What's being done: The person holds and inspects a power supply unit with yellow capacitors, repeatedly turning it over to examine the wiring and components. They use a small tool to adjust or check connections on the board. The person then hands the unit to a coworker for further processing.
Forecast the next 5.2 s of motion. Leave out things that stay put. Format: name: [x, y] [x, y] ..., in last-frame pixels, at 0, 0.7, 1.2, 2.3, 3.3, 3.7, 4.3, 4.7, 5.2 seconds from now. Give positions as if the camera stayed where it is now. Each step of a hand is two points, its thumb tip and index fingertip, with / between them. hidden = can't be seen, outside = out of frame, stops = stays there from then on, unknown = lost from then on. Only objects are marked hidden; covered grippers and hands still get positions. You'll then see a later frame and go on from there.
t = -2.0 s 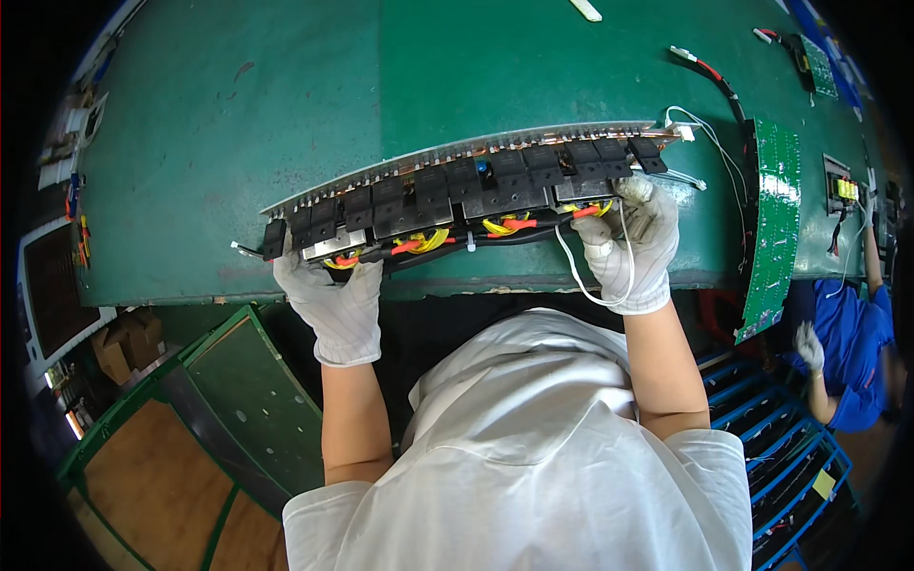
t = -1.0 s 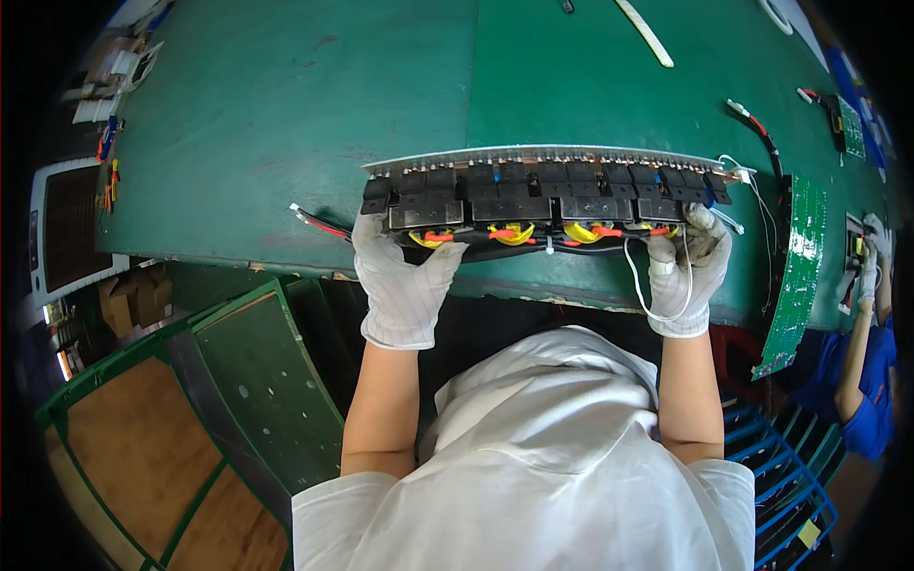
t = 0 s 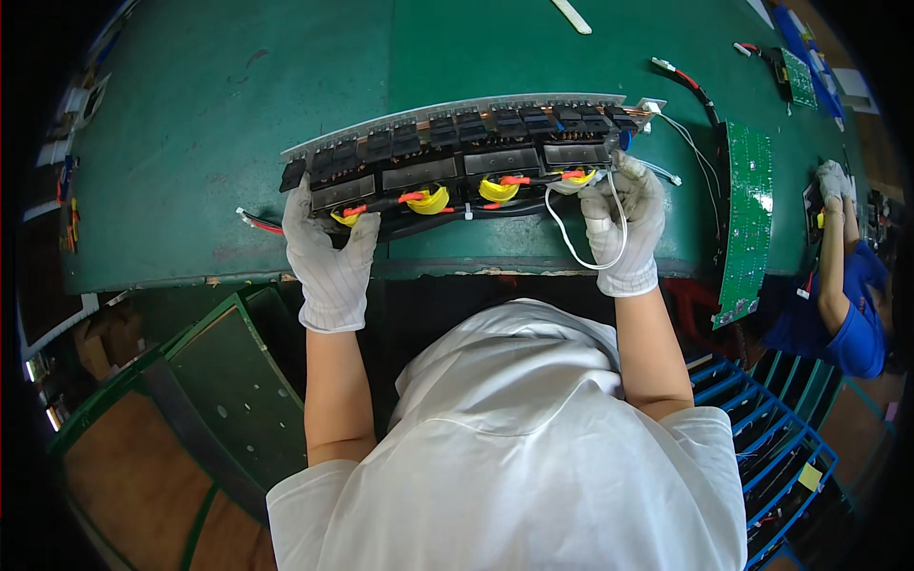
power supply board with yellow transformers: [460, 164] [454, 137] [450, 129] [464, 149] [452, 152] [447, 154] [438, 144] [434, 136] [433, 154]
small blade with tape-wrapped handle: hidden [608, 150] [591, 115] [578, 91] [569, 86] [571, 80] [560, 69] [556, 67] [544, 96]
left hand: [371, 214]/[308, 176] [360, 175]/[312, 147] [368, 167]/[346, 103] [350, 183]/[349, 129] [336, 186]/[339, 125] [336, 168]/[341, 121] [336, 153]/[340, 126] [337, 153]/[344, 119] [333, 189]/[338, 137]
right hand: [578, 193]/[617, 157] [574, 159]/[591, 122] [556, 127]/[568, 99] [562, 147]/[552, 93] [552, 143]/[545, 95] [553, 128]/[553, 102] [543, 118]/[543, 90] [539, 113]/[546, 98] [527, 155]/[520, 110]

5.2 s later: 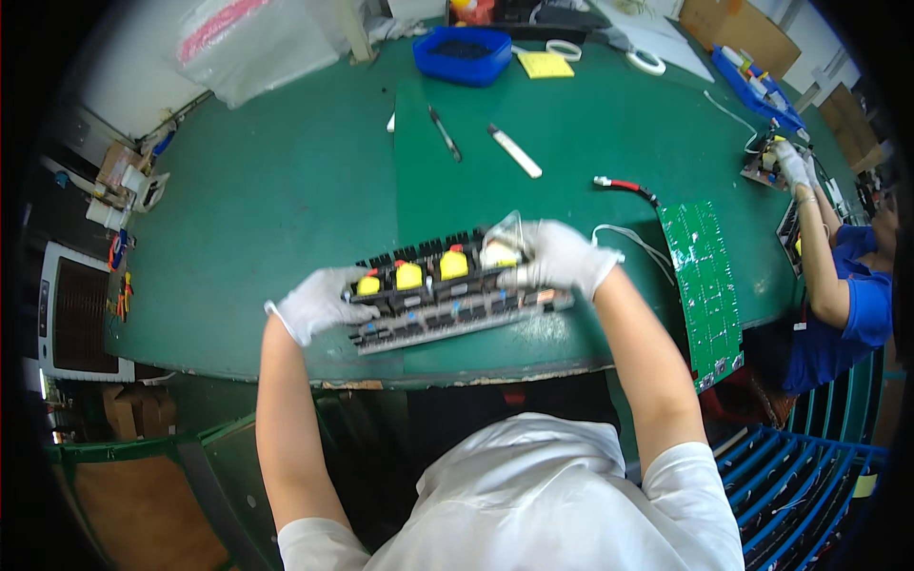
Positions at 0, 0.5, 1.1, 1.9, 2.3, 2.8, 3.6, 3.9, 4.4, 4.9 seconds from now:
power supply board with yellow transformers: [440, 290] [446, 304] [449, 304] [449, 304] [449, 304] [449, 306] [420, 325] [437, 310] [414, 308] [461, 362]
small blade with tape-wrapped handle: [511, 240] [602, 287] [647, 336] [625, 329] [610, 323] [522, 288] [486, 398] [564, 355] [612, 329] [645, 335]
left hand: [368, 317]/[370, 277] [403, 333]/[401, 276] [559, 414]/[555, 406] [256, 503]/[242, 449] [267, 383]/[255, 355] [388, 367]/[408, 364] [405, 232]/[398, 237] [450, 298]/[400, 261] [408, 331]/[390, 277] [453, 382]/[473, 340]
right hand: [500, 289]/[497, 252] [579, 311]/[590, 275] [630, 339]/[629, 325] [616, 326]/[612, 315] [601, 334]/[598, 314] [519, 324]/[522, 273] [471, 413]/[473, 385] [550, 360]/[545, 347] [601, 330]/[597, 321] [631, 328]/[634, 319]

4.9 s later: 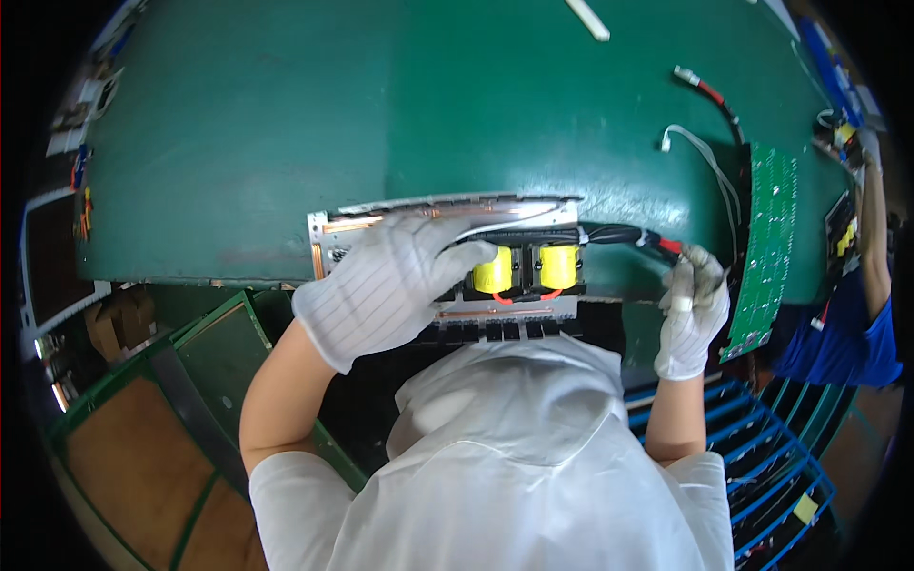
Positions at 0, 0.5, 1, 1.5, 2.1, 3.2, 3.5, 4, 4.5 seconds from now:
power supply board with yellow transformers: [457, 268] [440, 270] hidden hidden [524, 244] hidden hidden [494, 196] [491, 197]
small blade with tape-wrapped handle: [695, 277] [500, 192] hidden hidden hidden hidden hidden hidden hidden
left hand: [445, 297]/[478, 243] [446, 302]/[409, 217] [470, 286]/[473, 190] [462, 288]/[475, 206] [432, 269]/[414, 198] [435, 266]/[423, 194] [444, 260]/[441, 189] [420, 248]/[427, 184] [452, 243]/[457, 175]
right hand: [681, 263]/[684, 251] [495, 204]/[510, 176] [451, 172]/[469, 151] [461, 162]/[494, 149] [453, 168]/[486, 148] [433, 176]/[436, 156] [420, 137]/[436, 119] [453, 159]/[466, 145] [459, 159]/[479, 144]

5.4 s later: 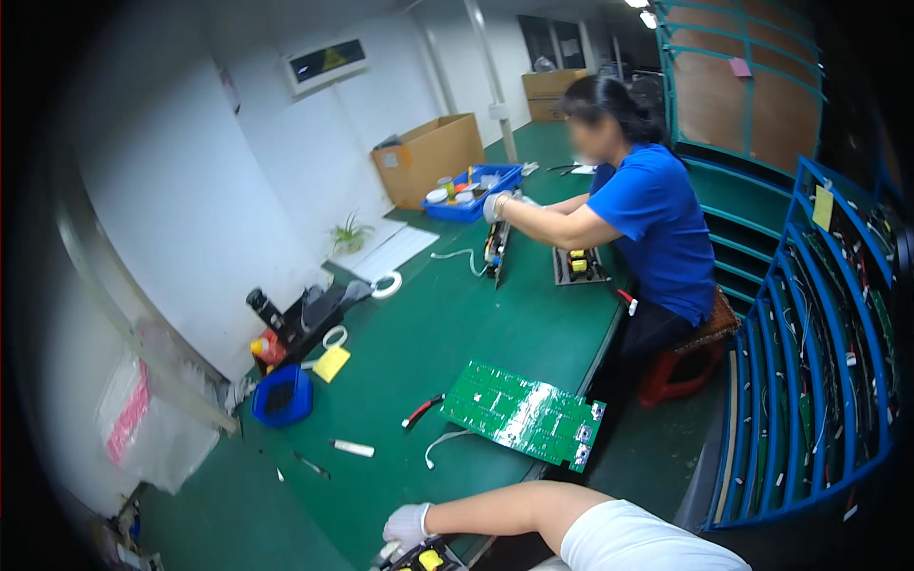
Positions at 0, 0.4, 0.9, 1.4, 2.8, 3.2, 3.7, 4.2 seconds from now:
power supply board with yellow transformers: [424, 558] outside outside stops
small blade with tape-wrapped handle: [387, 551] [402, 551] [387, 561] [388, 560] outside outside outside [332, 538]
left hand: outside outside outside/[370, 570] outside outside stops
right hand: [397, 560]/[400, 543] [407, 562]/[419, 538] [392, 567]/[404, 546] outside/[405, 553] outside/[386, 566] outside/[373, 568] outside [337, 560]/[360, 543]

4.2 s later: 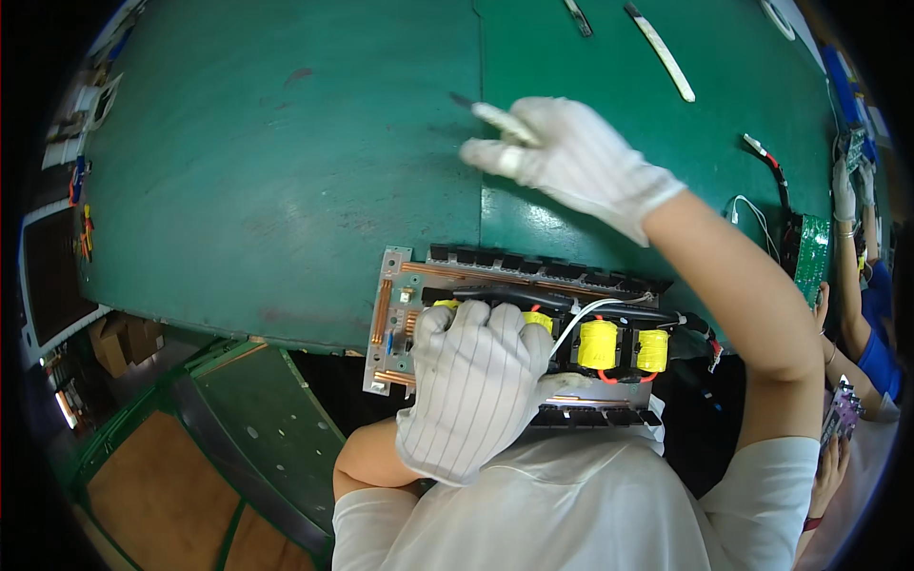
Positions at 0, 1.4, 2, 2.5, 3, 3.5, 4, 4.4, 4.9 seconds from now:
power supply board with yellow transformers: [528, 337] [550, 343] [532, 321] [533, 324] [536, 338] [540, 343] [543, 341] [541, 342] [538, 334]
small blade with tape-wrapped handle: [496, 117] [563, 262] [597, 246] [614, 252] [733, 263] [678, 259] [624, 267] [635, 262] [660, 220]
left hand: [565, 382]/[516, 351] [545, 371]/[498, 337] [514, 353]/[471, 326] [520, 354]/[473, 322] [539, 378]/[483, 359] [543, 386]/[492, 367] [546, 386]/[497, 365] [551, 382]/[506, 360] [568, 372]/[533, 352]
right hand: [470, 171]/[530, 165] [567, 284]/[587, 262] [590, 281]/[608, 262] [616, 279]/[627, 262] [709, 260]/[695, 271] [656, 281]/[662, 266] [621, 282]/[642, 276] [622, 284]/[648, 273] [656, 243]/[657, 216]

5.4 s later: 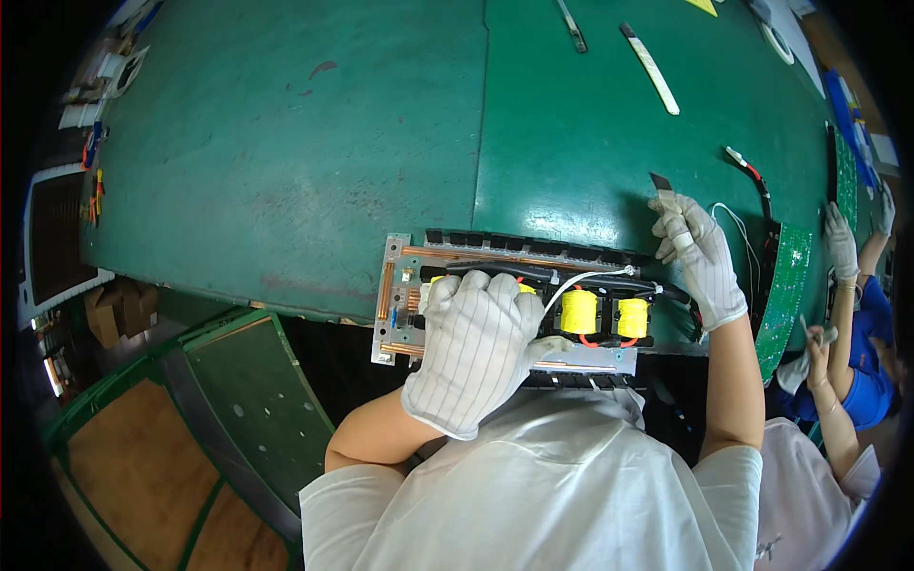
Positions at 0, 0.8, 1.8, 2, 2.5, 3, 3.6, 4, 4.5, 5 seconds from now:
power supply board with yellow transformers: [520, 310] [503, 305] [535, 309] [532, 310] [532, 310] [533, 307] [531, 310] [530, 310] [559, 287] [578, 271]
small blade with tape-wrapped handle: [670, 204] [459, 211] [644, 194] [692, 246] [650, 250] [650, 251] [654, 209] [703, 263] [669, 250] [724, 279]
left hand: [554, 344]/[517, 320] [572, 330]/[531, 295] [545, 351]/[506, 325] [540, 352]/[501, 325] [540, 354]/[495, 327] [546, 354]/[498, 327] [548, 352]/[504, 329] [542, 354]/[500, 328] [567, 283]/[497, 246] [568, 251]/[479, 208]
right hand: [666, 215]/[653, 207] [494, 209]/[495, 200] [659, 191]/[670, 195] [671, 245]/[686, 241] [661, 256]/[685, 247] [658, 255]/[685, 241] [659, 219]/[682, 204] [686, 272]/[694, 272] [656, 260]/[666, 239] [699, 282]/[666, 284]

